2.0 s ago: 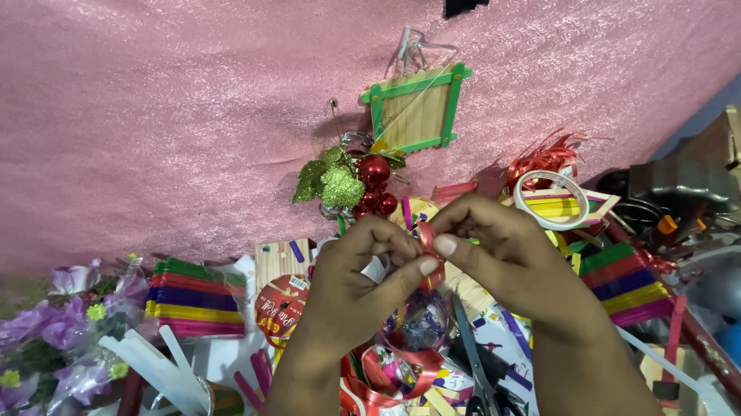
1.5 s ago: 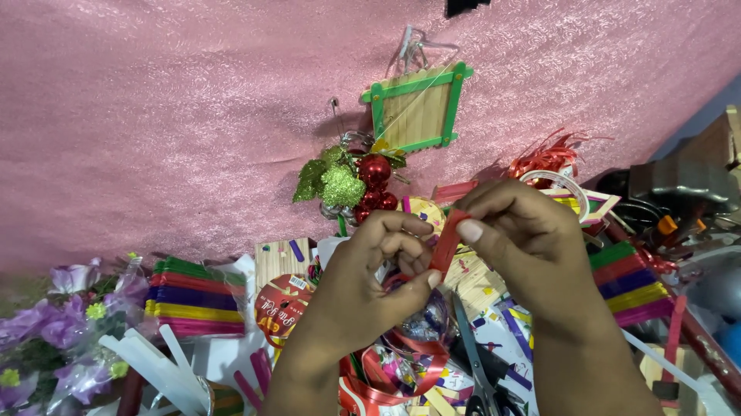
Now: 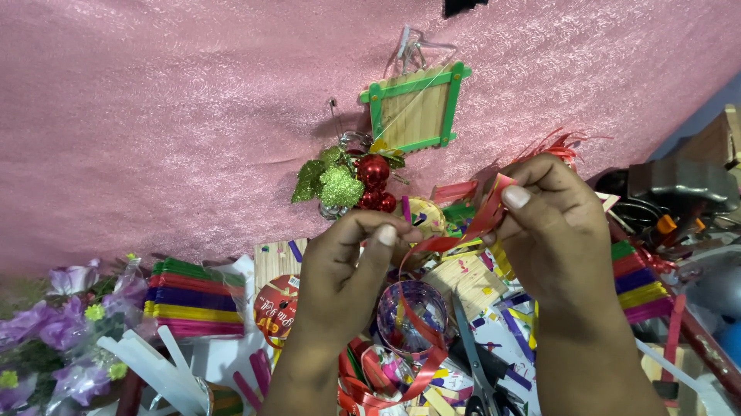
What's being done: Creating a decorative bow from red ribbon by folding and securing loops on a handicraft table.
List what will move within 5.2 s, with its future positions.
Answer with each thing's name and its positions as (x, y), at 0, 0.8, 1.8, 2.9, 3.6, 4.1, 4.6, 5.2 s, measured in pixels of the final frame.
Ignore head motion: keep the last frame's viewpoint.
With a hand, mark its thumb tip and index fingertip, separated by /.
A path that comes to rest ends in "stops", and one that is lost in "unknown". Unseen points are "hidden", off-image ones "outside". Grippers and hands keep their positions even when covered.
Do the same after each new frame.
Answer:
red satin ribbon: (463, 235) (464, 237) (469, 243) (427, 219) (434, 219) (413, 212) (414, 211) (385, 201)
left hand: (388, 232)/(406, 230) (405, 241)/(410, 243) (438, 273)/(421, 237) (376, 253)/(359, 226) (407, 237)/(413, 190) (423, 244)/(432, 232) (423, 243)/(416, 204) (391, 234)/(338, 158)
right hand: (510, 193)/(514, 192) (512, 194)/(512, 191) (511, 191)/(518, 192) (573, 167)/(585, 168) (506, 208)/(510, 201) (476, 235)/(470, 216) (443, 237)/(459, 228) (453, 232)/(468, 234)

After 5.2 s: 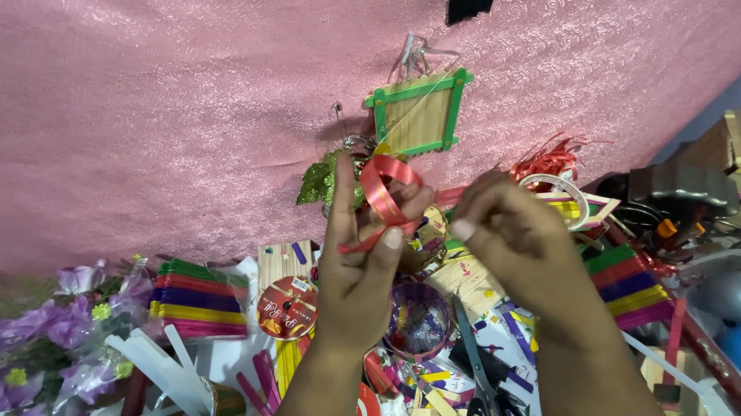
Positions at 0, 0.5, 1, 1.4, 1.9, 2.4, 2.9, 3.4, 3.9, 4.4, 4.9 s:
red satin ribbon: (388, 202) (446, 225) (463, 220) (437, 228) (437, 225) (438, 221) (440, 221) (440, 223) (454, 220) stops
left hand: (394, 234)/(342, 160) (421, 249)/(379, 164) (407, 226)/(325, 166) (435, 247)/(430, 203) (424, 243)/(423, 226) (440, 255)/(433, 227) (429, 249)/(406, 250) (423, 248)/(401, 248) (439, 260)/(405, 203) (432, 254)/(444, 255) (439, 248)/(437, 230)
right hand: (454, 233)/(469, 236) (449, 258)/(447, 239) (473, 231)/(472, 219) (445, 245)/(444, 233) (446, 240)/(448, 227) (451, 240)/(441, 225) (450, 237)/(430, 222) (451, 244)/(434, 224) (481, 214)/(503, 196) (463, 234)/(458, 214) (468, 234)/(470, 224)

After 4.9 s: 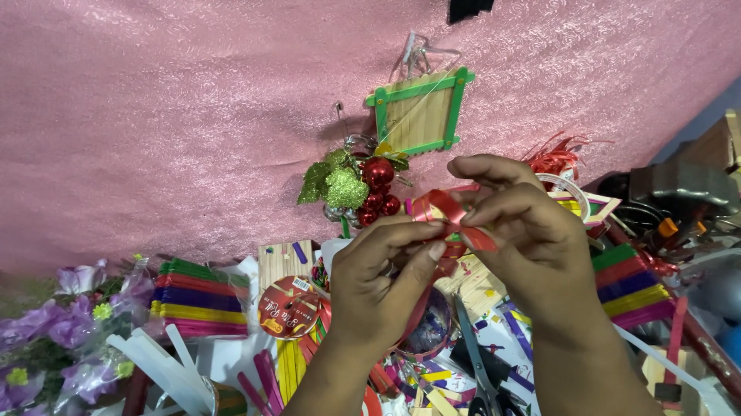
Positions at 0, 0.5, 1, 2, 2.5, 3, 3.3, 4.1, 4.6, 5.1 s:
red satin ribbon: (449, 220) (440, 222) (440, 222) (425, 219) (433, 231) (482, 191) (433, 207) (420, 208) (427, 222) (426, 225)
left hand: (440, 247)/(438, 229) (434, 244)/(430, 219) (430, 241)/(423, 222) (404, 235)/(401, 209) (414, 236)/(396, 224) (440, 278)/(453, 265) (420, 242)/(419, 229) (418, 243)/(400, 210) (424, 245)/(398, 238) (423, 244)/(398, 238)
right hand: (469, 233)/(471, 223) (470, 229)/(472, 219) (466, 230)/(470, 211) (489, 223)/(493, 219) (524, 215)/(516, 209) (600, 176)/(591, 168) (482, 241)/(486, 240) (431, 252)/(439, 259) (446, 247)/(446, 225) (446, 243)/(447, 235)

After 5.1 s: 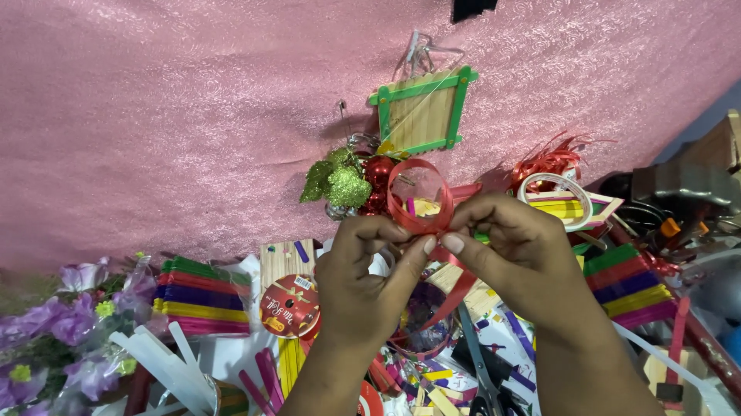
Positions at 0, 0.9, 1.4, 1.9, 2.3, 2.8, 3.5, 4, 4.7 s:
red satin ribbon: (428, 224) (454, 213) (449, 219) (444, 217) (450, 217) (449, 222) (442, 215) (417, 222) (425, 238)
left hand: (426, 243)/(401, 237) (395, 232)/(414, 245) (436, 247)/(431, 204) (437, 245)/(418, 241) (442, 249)/(429, 237) (447, 248)/(438, 230) (424, 243)/(420, 232) (400, 240)/(402, 231) (419, 251)/(404, 232)
right hand: (449, 242)/(450, 234) (461, 228)/(462, 217) (451, 238)/(445, 233) (447, 239)/(450, 237) (453, 235)/(443, 222) (446, 242)/(443, 235) (432, 262)/(421, 238) (440, 240)/(435, 239) (461, 238)/(443, 228)

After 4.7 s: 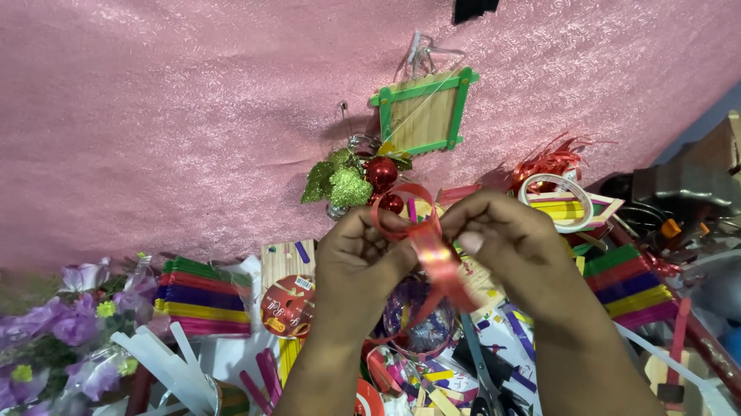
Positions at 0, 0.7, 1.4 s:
red satin ribbon: (426, 238) (447, 237) (453, 231)
left hand: (420, 251)/(406, 232) (425, 242)/(415, 236) (442, 265)/(423, 229)
right hand: (462, 238)/(445, 229) (448, 260)/(456, 242) (465, 238)/(463, 229)

